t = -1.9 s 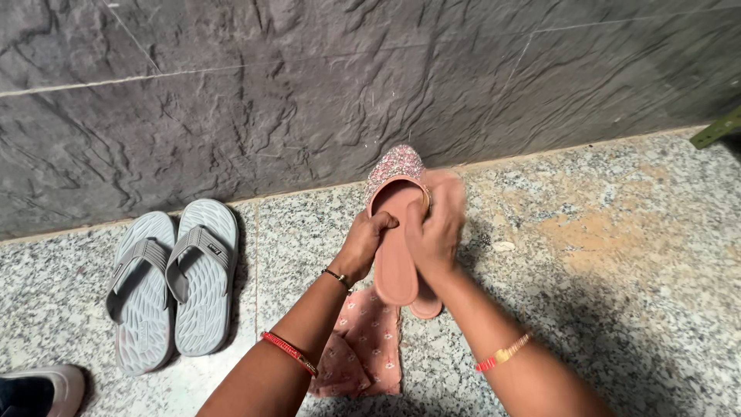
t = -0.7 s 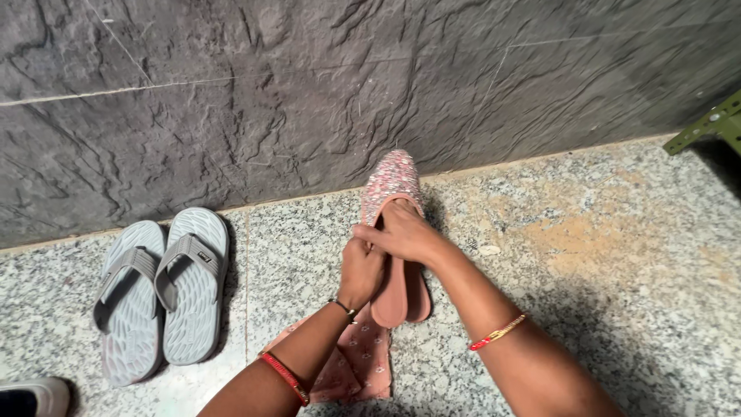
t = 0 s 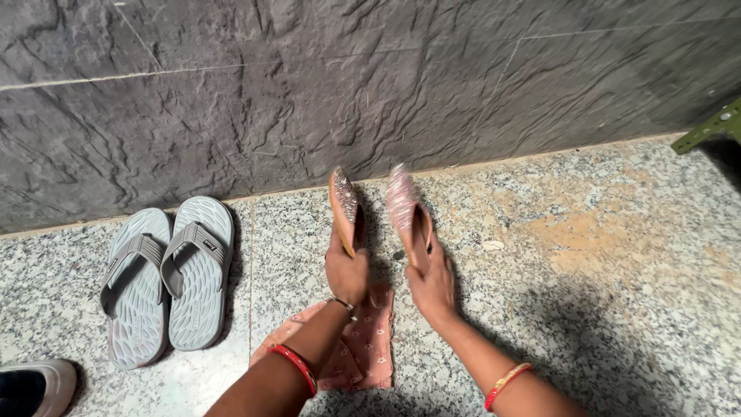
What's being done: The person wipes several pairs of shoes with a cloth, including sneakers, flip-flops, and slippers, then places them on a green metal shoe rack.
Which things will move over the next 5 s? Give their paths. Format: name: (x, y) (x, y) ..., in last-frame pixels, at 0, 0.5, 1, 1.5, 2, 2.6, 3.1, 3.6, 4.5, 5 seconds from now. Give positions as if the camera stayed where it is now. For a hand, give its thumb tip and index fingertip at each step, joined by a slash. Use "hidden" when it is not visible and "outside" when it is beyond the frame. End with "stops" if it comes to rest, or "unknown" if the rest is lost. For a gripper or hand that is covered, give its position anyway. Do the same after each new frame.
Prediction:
pink sequined slipper: (347, 222) (394, 217) (387, 187) (351, 221) (400, 211) (371, 182) (358, 244) (369, 229) (572, 309) (631, 340)
pink sequined slipper: (410, 222) (455, 229) (516, 204) (468, 218) (492, 201) (475, 182) (440, 219) (469, 216) outside outside
left hand: (360, 252)/(335, 222) (402, 264)/(378, 213) (374, 225)/(374, 195) (361, 241)/(354, 217) (367, 207)/(376, 171) (377, 218)/(376, 219) (356, 244)/(363, 253) (376, 237)/(385, 247) (591, 342)/(584, 322) (670, 347)/(659, 319)
right hand: (409, 272)/(435, 236) (435, 257)/(427, 249) (430, 221)/(440, 209) (418, 222)/(431, 206) (435, 226)/(429, 216) (441, 221)/(491, 201) (424, 258)/(447, 224) (445, 252)/(474, 216) outside outside

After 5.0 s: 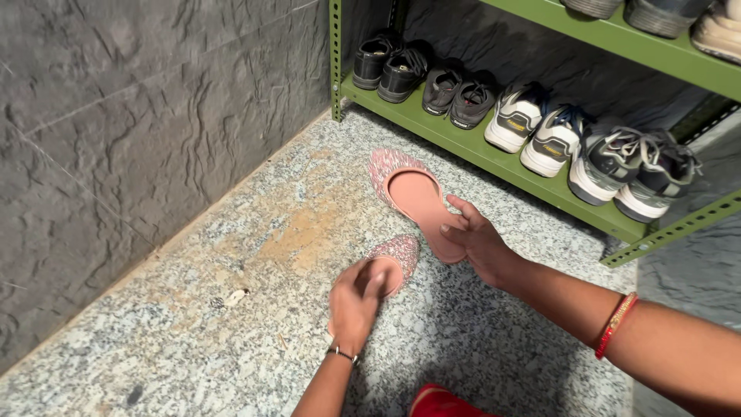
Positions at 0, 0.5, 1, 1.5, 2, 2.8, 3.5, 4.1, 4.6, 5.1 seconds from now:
pink sequined slipper: (380, 276) (377, 291) stops
pink sequined slipper: (419, 203) (343, 215) (275, 248) (414, 186) (441, 204) (439, 195) (416, 200) (247, 238) (172, 306) (198, 272)
left hand: (378, 279)/(365, 262) (355, 226)/(351, 222) (284, 223)/(314, 192) (367, 234)/(368, 233) (361, 240)/(372, 233) (358, 233)/(368, 229) (352, 232)/(361, 231) (283, 254)/(291, 248) (247, 302)/(248, 299) (265, 308)/(204, 324)
right hand: (444, 228)/(447, 201) (389, 273)/(395, 202) (368, 283)/(329, 265) (456, 197)/(440, 201) (469, 227)/(466, 230) (471, 216)/(466, 215) (440, 213)/(432, 216) (307, 261)/(299, 249) (261, 319)/(253, 272) (251, 311)/(236, 285)

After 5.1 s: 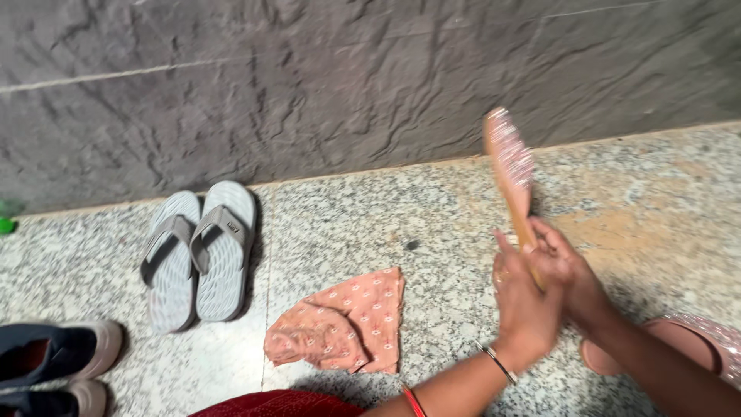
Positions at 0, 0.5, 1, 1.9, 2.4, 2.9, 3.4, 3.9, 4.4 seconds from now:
pink sequined slipper: (515, 191) (496, 222) (531, 221) (640, 190) (649, 213) (641, 208) (684, 214) outside outside
left hand: (564, 264)/(496, 233) (439, 181)/(389, 166) (495, 172)/(461, 118) (594, 185)/(587, 165) (675, 254)/(667, 238) (653, 245)/(634, 233) (701, 266)/(661, 196) outside outside/(728, 208)
right hand: (534, 254)/(528, 224) (547, 254)/(502, 252) (588, 262)/(535, 261) (654, 286)/(695, 230) (705, 308)/outside (640, 310)/(729, 250) (684, 297)/(669, 280) (736, 325)/(740, 294) outside

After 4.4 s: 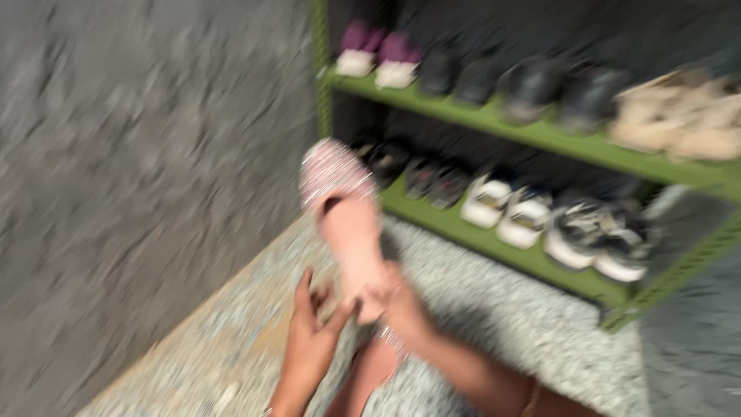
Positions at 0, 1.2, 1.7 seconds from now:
pink sequined slipper: (347, 226) outside outside
left hand: (346, 306)/(309, 276) (558, 123)/(521, 111) (524, 132)/(495, 126)
right hand: (368, 290)/(370, 270) outside outside

